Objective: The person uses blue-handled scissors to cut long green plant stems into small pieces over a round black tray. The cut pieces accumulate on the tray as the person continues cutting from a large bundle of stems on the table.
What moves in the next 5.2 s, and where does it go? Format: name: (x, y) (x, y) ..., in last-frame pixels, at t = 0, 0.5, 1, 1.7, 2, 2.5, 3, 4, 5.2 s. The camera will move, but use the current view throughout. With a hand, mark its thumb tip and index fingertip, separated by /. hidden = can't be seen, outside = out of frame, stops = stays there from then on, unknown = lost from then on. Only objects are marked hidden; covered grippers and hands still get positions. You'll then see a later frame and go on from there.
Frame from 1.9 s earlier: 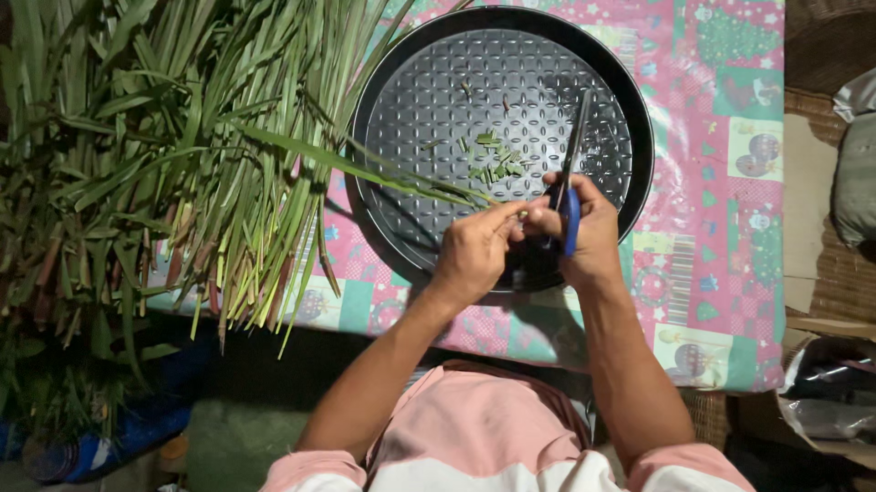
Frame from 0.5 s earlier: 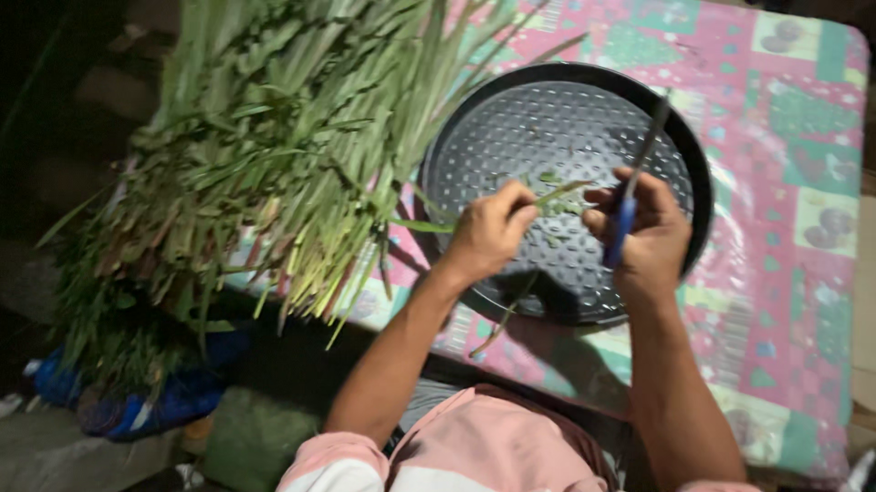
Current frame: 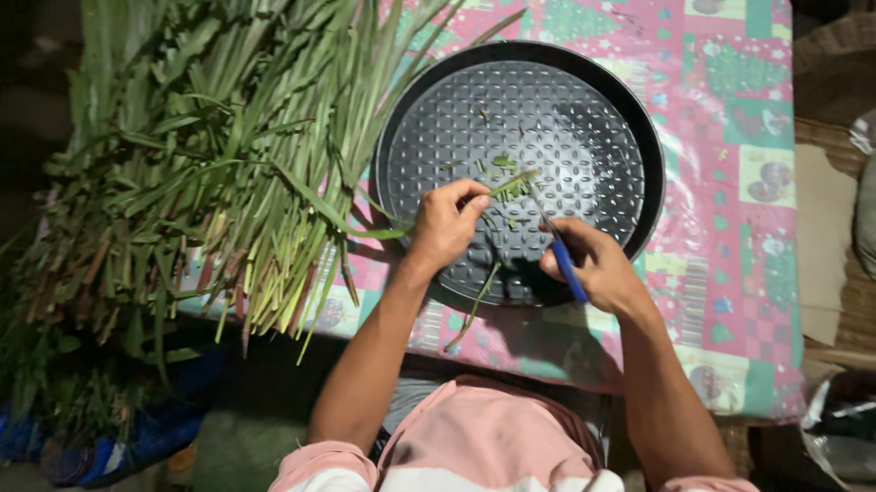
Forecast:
blue-handled scissors: (556, 243) (555, 248) (553, 250) (543, 253) (542, 249) (540, 254) stops
long green leafy stem: (490, 193) (492, 191) (503, 212) (501, 213) (502, 214) (495, 199) (504, 212) stops
left hand: (483, 200)/(484, 195) (486, 195)/(486, 189) (496, 216)/(499, 211) (497, 214)/(495, 210) (494, 218)/(497, 211) (482, 208)/(487, 201) (500, 217)/(497, 212) (498, 218)/(500, 210) (500, 217)/(492, 215)
right hand: (542, 263)/(541, 232) (546, 267)/(542, 245) (538, 265)/(539, 252) (531, 270)/(530, 257) (528, 263)/(529, 255) (526, 275)/(530, 264) (524, 263)/(527, 255) (526, 270)/(527, 260) (524, 272)/(526, 259)

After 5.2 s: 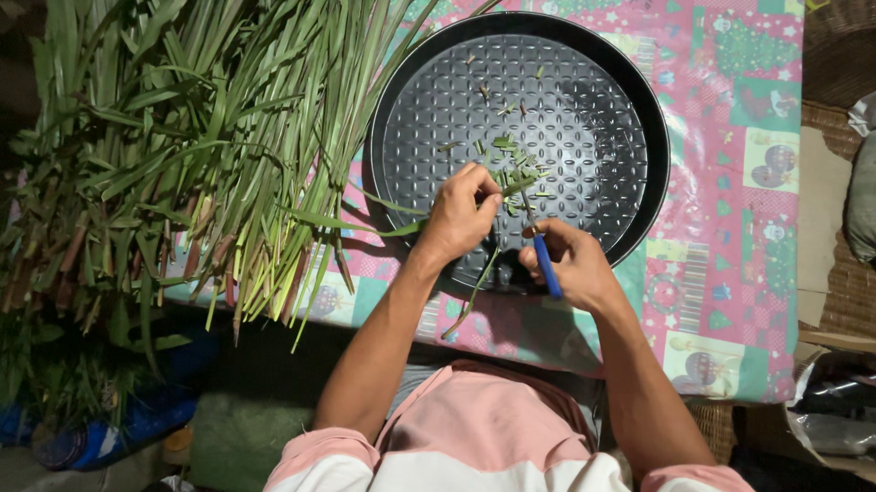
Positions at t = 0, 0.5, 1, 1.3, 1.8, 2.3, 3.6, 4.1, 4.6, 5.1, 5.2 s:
blue-handled scissors: (537, 235) (537, 233) (549, 215) (540, 238) (536, 232) stops
long green leafy stem: (504, 191) (500, 193) (418, 239) (390, 247) (408, 237) (402, 226) (408, 222) stops
left hand: (497, 196)/(489, 194) (493, 198)/(492, 191) (504, 212)/(506, 208) (479, 183)/(477, 176) (499, 195)/(495, 188) (482, 186)/(488, 178) (487, 180)/(491, 172) (502, 193)/(501, 190) (491, 189)/(503, 179) (498, 192)/(498, 185) (502, 194)/(503, 187)
right hand: (521, 253)/(523, 239) (522, 250)/(527, 244) (527, 233)/(535, 217) (526, 256)/(527, 245) (521, 248)/(523, 238) (523, 251)/(528, 245) (518, 253)/(522, 246) (521, 247)/(524, 240) stops

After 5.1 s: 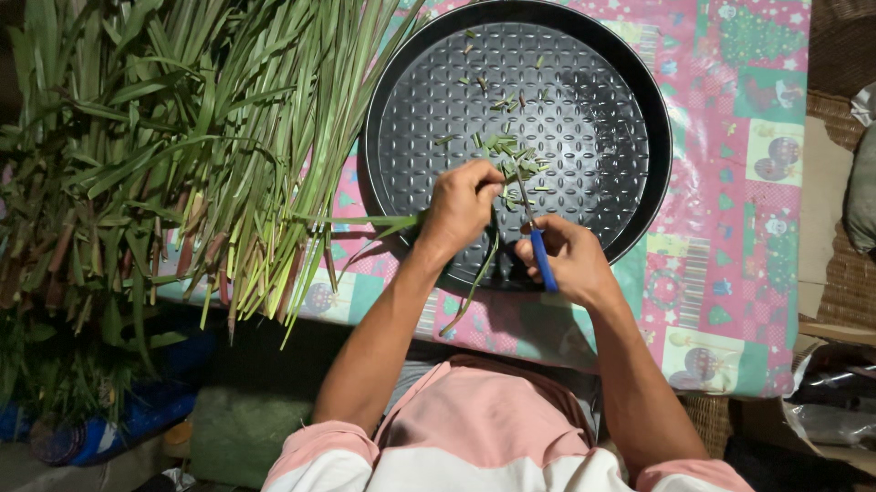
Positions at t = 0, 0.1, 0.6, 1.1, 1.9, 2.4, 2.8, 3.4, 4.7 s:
left hand: (497, 186)/(496, 179) (501, 188)/(501, 181) (493, 185)/(493, 177) (491, 179)/(486, 175) (491, 177)/(498, 170) (510, 180)/(510, 158) (516, 179)/(509, 170) (501, 169)/(505, 163) (506, 167)/(504, 160)

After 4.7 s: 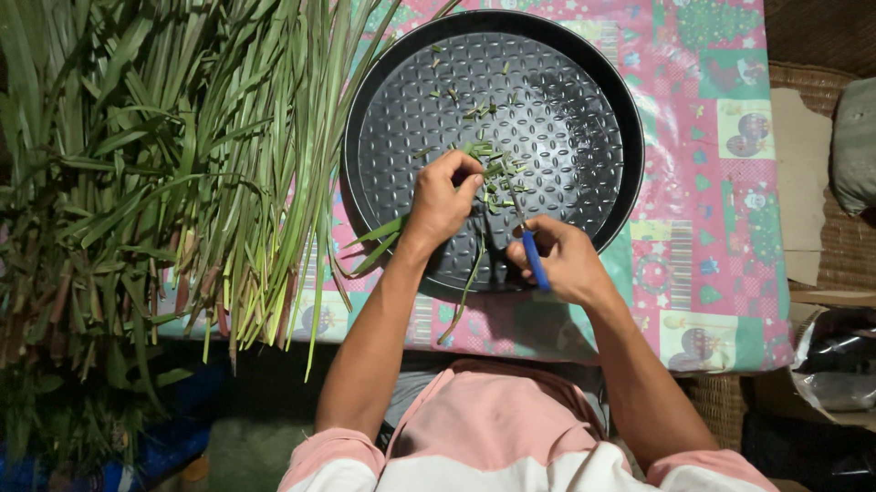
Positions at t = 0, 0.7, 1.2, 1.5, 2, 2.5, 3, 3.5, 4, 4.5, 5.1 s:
long green leafy stem: (389, 232) (393, 232) (387, 237) (388, 237) (394, 232) (391, 242) (394, 237) (395, 234) (497, 183) (486, 175) (495, 179)
left hand: (479, 176)/(477, 169) (490, 191)/(489, 183) (477, 179)/(474, 169) (487, 187)/(484, 180) (488, 184)/(484, 179) (474, 177)/(474, 170) (491, 190)/(487, 182) (478, 177)/(475, 173) (487, 185)/(492, 183) (476, 175)/(476, 171) (485, 183)/(488, 179)

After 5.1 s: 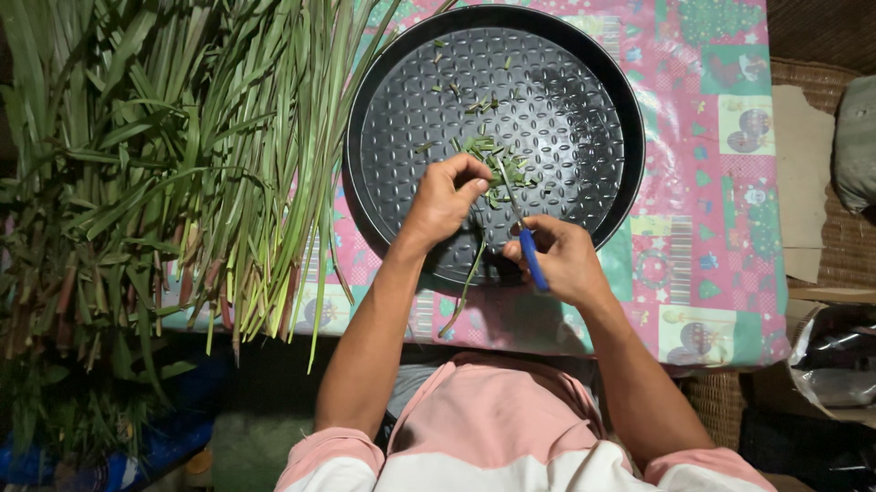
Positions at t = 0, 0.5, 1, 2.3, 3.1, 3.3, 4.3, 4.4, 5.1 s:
long green leafy stem: (494, 178) (484, 171) (493, 177) (488, 184) (489, 187) (489, 187) (491, 190) (489, 189) (494, 198)
left hand: (484, 181)/(487, 178) (482, 179)/(473, 161) (493, 184)/(480, 167) (480, 186)/(476, 176) (485, 188)/(483, 186) stops

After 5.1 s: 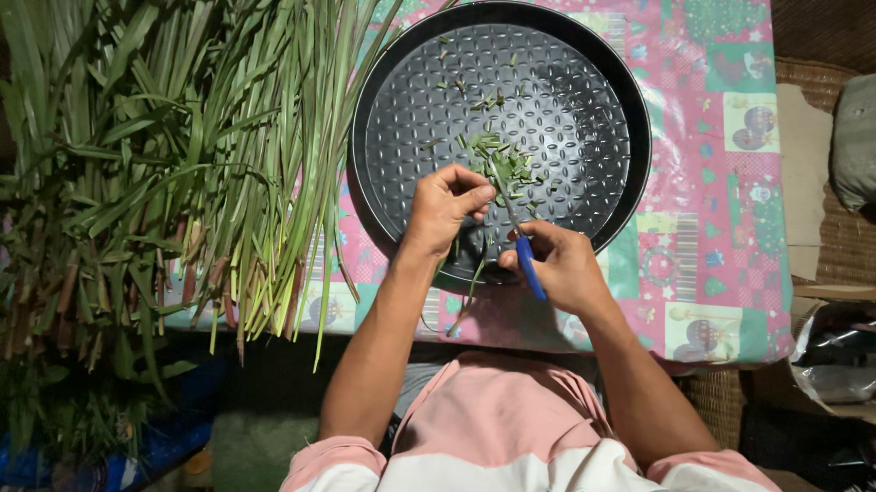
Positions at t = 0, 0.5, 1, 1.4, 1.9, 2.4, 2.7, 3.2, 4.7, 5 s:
blue-handled scissors: (519, 236) (548, 197) (560, 188) (539, 246) (532, 227) (524, 243) (526, 233) (525, 242) (551, 185) (554, 184)
long green leafy stem: (497, 195) (504, 204) (504, 209) (466, 168) (486, 179) (478, 173) (490, 184) (482, 183) (503, 207) (501, 193)
left hand: (490, 191)/(485, 187) (498, 207)/(490, 204) (488, 215)/(484, 209) (460, 175)/(454, 175) (478, 186)/(471, 186) (470, 180)/(464, 181) (481, 191)/(476, 191) (477, 184)/(473, 183) (505, 221)/(508, 202) (484, 196)/(484, 192)
right hand: (502, 258)/(510, 245) (515, 216)/(528, 192) (527, 204)/(540, 180) (526, 269)/(523, 248) (516, 250)/(520, 232) (512, 267)/(518, 250) (509, 255)/(514, 239) (510, 265)/(514, 247) (521, 208)/(530, 180) (525, 202)/(535, 181)

